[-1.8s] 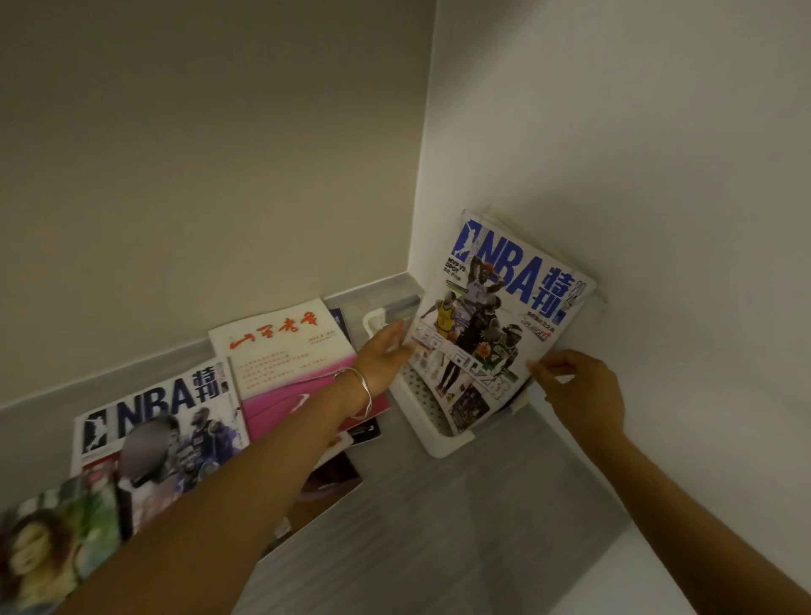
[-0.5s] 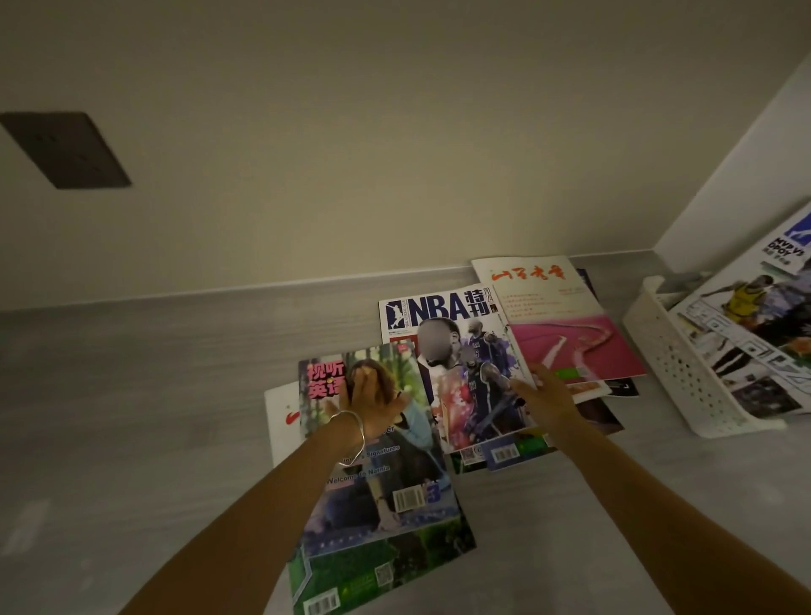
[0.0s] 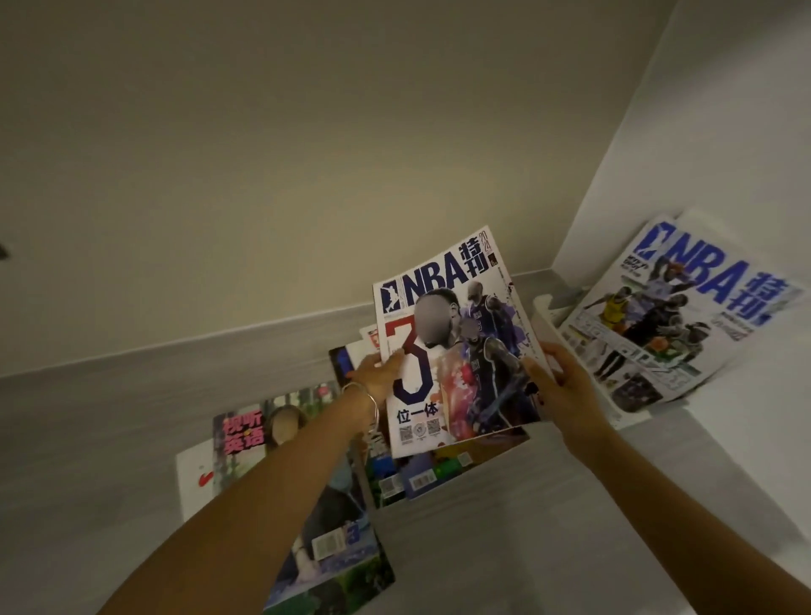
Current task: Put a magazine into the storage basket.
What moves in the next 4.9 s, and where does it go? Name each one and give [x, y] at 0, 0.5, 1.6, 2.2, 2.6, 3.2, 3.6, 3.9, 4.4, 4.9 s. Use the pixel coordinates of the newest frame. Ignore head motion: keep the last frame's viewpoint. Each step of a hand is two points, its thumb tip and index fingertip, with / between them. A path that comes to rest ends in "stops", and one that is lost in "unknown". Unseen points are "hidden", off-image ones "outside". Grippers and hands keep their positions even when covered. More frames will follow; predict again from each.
white NBA magazine with large 3: [459, 345] [617, 279] [658, 315] [657, 332] [666, 331] [665, 322] stops
white and pink calligraphy magazine: [461, 345] [461, 345] [461, 345] [461, 345] [461, 345] [461, 345] [461, 345] [461, 345] [426, 403] [443, 382]
left hand: [403, 346]/[403, 354] [552, 254]/[553, 248] [627, 256]/[622, 257] [628, 261]/[633, 258] [646, 252]/[635, 239] [548, 310]/[529, 291] [398, 361]/[381, 345] [352, 403]/[340, 389] [375, 417]/[369, 395] [407, 384]/[411, 364]
right hand: [532, 358]/[528, 347] [680, 342]/[686, 334] [668, 365]/[704, 366] [663, 364]/[700, 358] [659, 359]/[712, 361] [630, 362]/[689, 342] [450, 369]/[474, 339] [419, 403]/[430, 379] [440, 423]/[445, 393] [474, 419]/[478, 394]

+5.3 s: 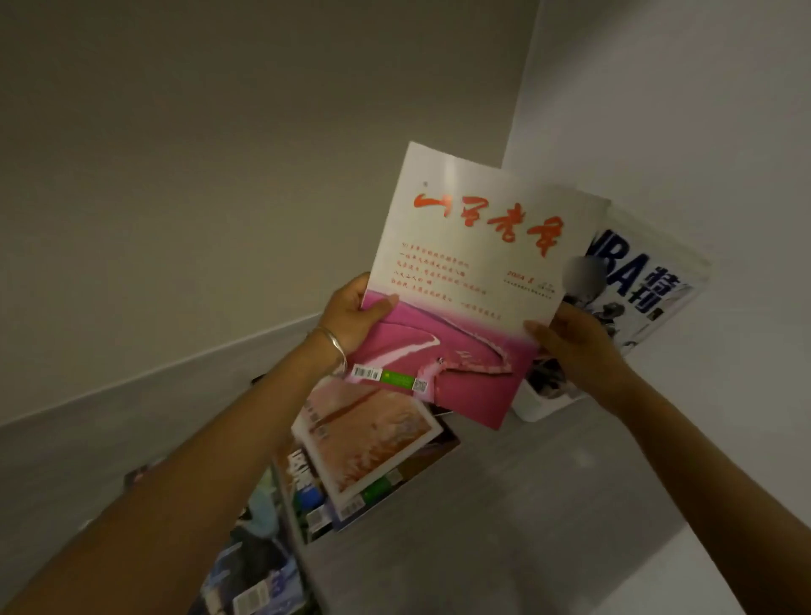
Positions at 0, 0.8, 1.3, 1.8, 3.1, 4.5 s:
white and pink calligraphy magazine: [471, 289] [573, 300] [569, 313] [554, 256] stops
small magazine with red title and peach landscape: [361, 431] [361, 431] [361, 431] [361, 431] [411, 329] [576, 316]
left hand: [397, 297]/[396, 278] [534, 276]/[528, 262] [533, 307]/[517, 271] [455, 328]/[432, 300] [368, 339]/[359, 320] [525, 288]/[521, 280]
right hand: [528, 322]/[514, 305] [617, 336]/[620, 332] [602, 350]/[613, 365] [558, 351]/[558, 365] [463, 354]/[460, 329] [588, 353]/[590, 359]

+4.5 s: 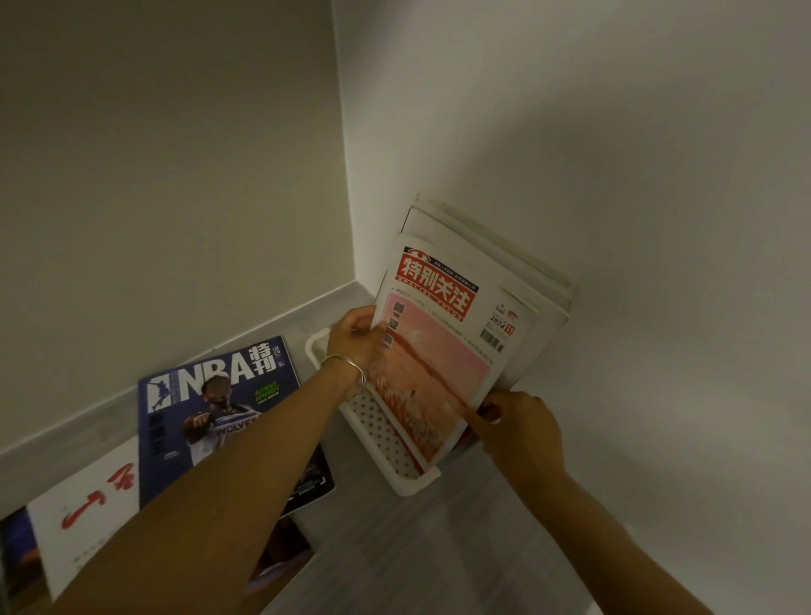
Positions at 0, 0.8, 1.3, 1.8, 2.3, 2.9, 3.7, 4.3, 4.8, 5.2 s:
blue NBA magazine with Wolves player: [231, 437] [231, 437] [220, 447] [243, 438] [157, 392] [388, 276] [457, 289] [438, 326] [447, 344] [438, 342]
left hand: [386, 322]/[380, 313] [281, 355]/[275, 346] [144, 455]/[150, 466] [185, 474]/[187, 460] [29, 450]/[48, 412] [287, 292]/[294, 274] [386, 286]/[378, 273] [377, 316]/[369, 292] [393, 337]/[374, 305] [287, 373]/[269, 345]
right hand: [461, 402]/[466, 406] [441, 408]/[437, 423] [275, 453]/[280, 442] [252, 477]/[255, 463] [234, 399]/[227, 394] [474, 316]/[475, 298] [506, 352]/[510, 334] [473, 388]/[481, 379] [482, 397]/[490, 414] [419, 411]/[425, 419]

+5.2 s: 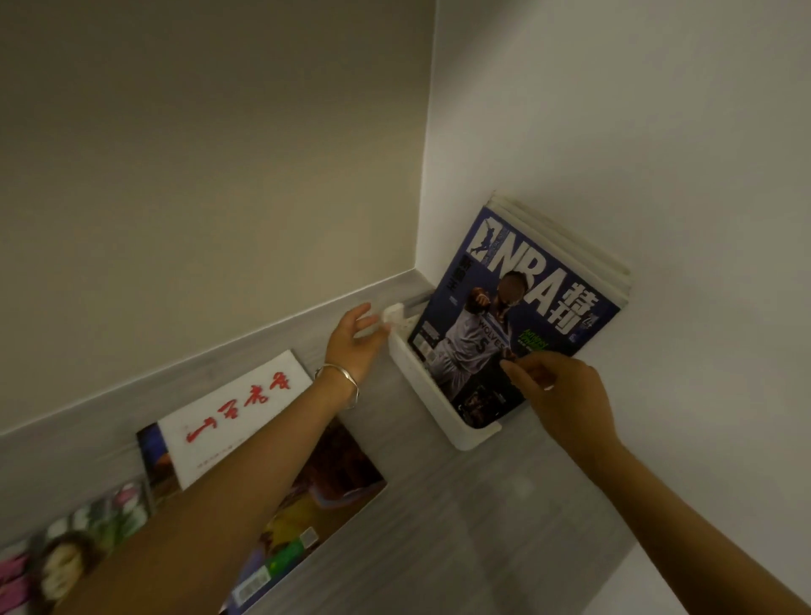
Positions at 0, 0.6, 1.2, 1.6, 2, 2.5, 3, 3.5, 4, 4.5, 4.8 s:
white and brown calligraphy magazine: [266, 476] [266, 476] [273, 458] [282, 369] [424, 297] [528, 273] [514, 307] [510, 320] stops
dark NBA magazine with green court: [157, 463] [157, 463] [157, 463] [157, 463] [157, 463] [157, 463] [157, 463] [157, 463] [157, 463] [157, 463] [253, 481]
left hand: [379, 332]/[362, 310] [216, 465]/[193, 450] [219, 455]/[219, 437] [215, 359]/[223, 335] [346, 269]/[347, 259] [454, 239]/[451, 234] [454, 274]/[449, 264] [455, 303]/[447, 287] [359, 350]/[334, 329] [201, 478]/[180, 463] [197, 493]/[180, 475]
right hand: [496, 367]/[499, 374] [323, 458]/[332, 436] [329, 454]/[339, 443] [345, 363]/[340, 346] [503, 300]/[495, 278] [576, 321]/[574, 298] [553, 351]/[550, 347] [540, 367]/[543, 374] [461, 372]/[463, 376] [312, 440]/[329, 430] [302, 445]/[332, 432]

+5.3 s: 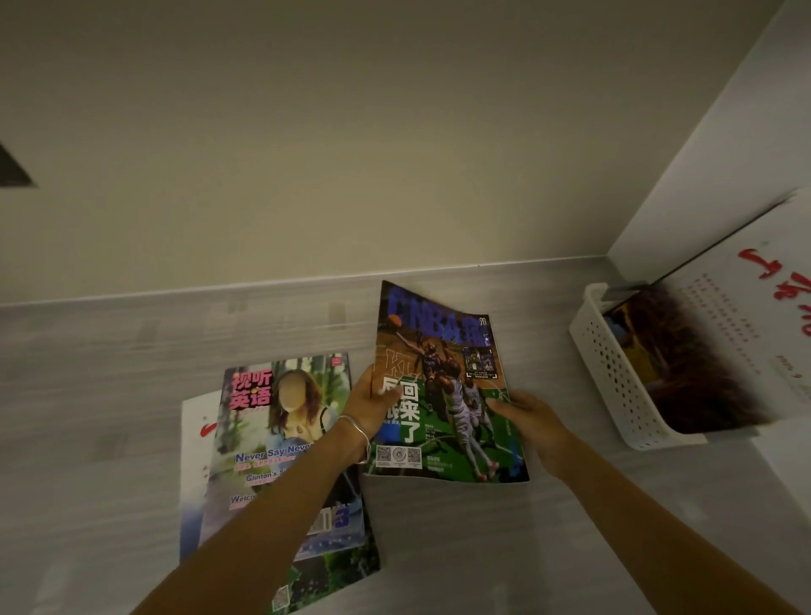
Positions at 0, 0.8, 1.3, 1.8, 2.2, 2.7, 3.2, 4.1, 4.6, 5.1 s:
dark NBA magazine with green court: [444, 391] [707, 280] [801, 302] [732, 334] [715, 341] [720, 336] [727, 330] stops
magazine with woman and pink title: [285, 457] [285, 457] [285, 457] [285, 457] [285, 457] [285, 457] [285, 457] [287, 465] [454, 396] [533, 381]
white and green calligraphy magazine: [198, 469] hidden hidden hidden hidden hidden hidden [263, 557] [412, 456] [501, 427]
left hand: [399, 391]/[394, 373] [630, 237]/[626, 226] [726, 247]/[715, 245] [682, 278]/[672, 277] [695, 311]/[660, 276] [666, 314]/[639, 286] [376, 383]/[359, 353] [229, 460]/[228, 440] [399, 373]/[395, 353] [476, 367]/[458, 342]
right hand: [487, 402]/[484, 400] outside outside [800, 399]/[803, 402] [776, 405]/[777, 410] [803, 403]/[783, 419] [494, 384]/[494, 387] [339, 480]/[349, 476] [498, 430]/[503, 439] [576, 398]/[587, 420]

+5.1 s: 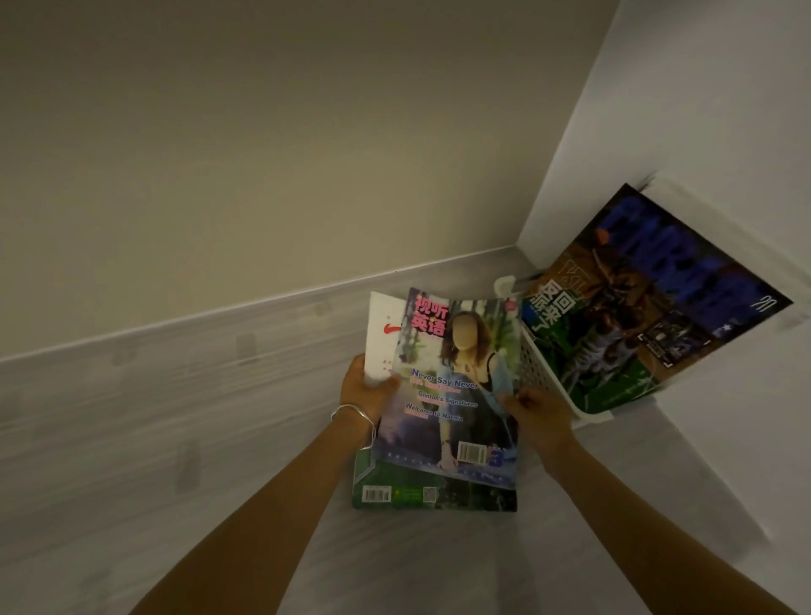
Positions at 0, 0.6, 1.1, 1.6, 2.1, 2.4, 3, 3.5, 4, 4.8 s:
magazine with woman and pink title: [454, 387] [466, 357] [650, 247] [656, 294] [644, 320] stops
white and green calligraphy magazine: [431, 437] [425, 427] [425, 427] [425, 427] [425, 427] [425, 427] [425, 427] [417, 420] [426, 370] [659, 253]
left hand: [398, 381]/[378, 357] [414, 341]/[406, 334] [551, 216]/[558, 208] [579, 254]/[576, 246] [572, 286]/[564, 275] [548, 288]/[534, 279] [394, 366]/[375, 360] [378, 389]/[376, 389] [371, 343]/[373, 320] [591, 213]/[589, 197]
right hand: [498, 395]/[509, 415] [513, 358]/[513, 366] [706, 290]/[698, 284] [681, 356]/[675, 354] [645, 379]/[643, 375] [661, 377]/[657, 383] [492, 400]/[490, 405] [472, 422]/[468, 423] [496, 372]/[483, 373] [724, 317]/[720, 296]

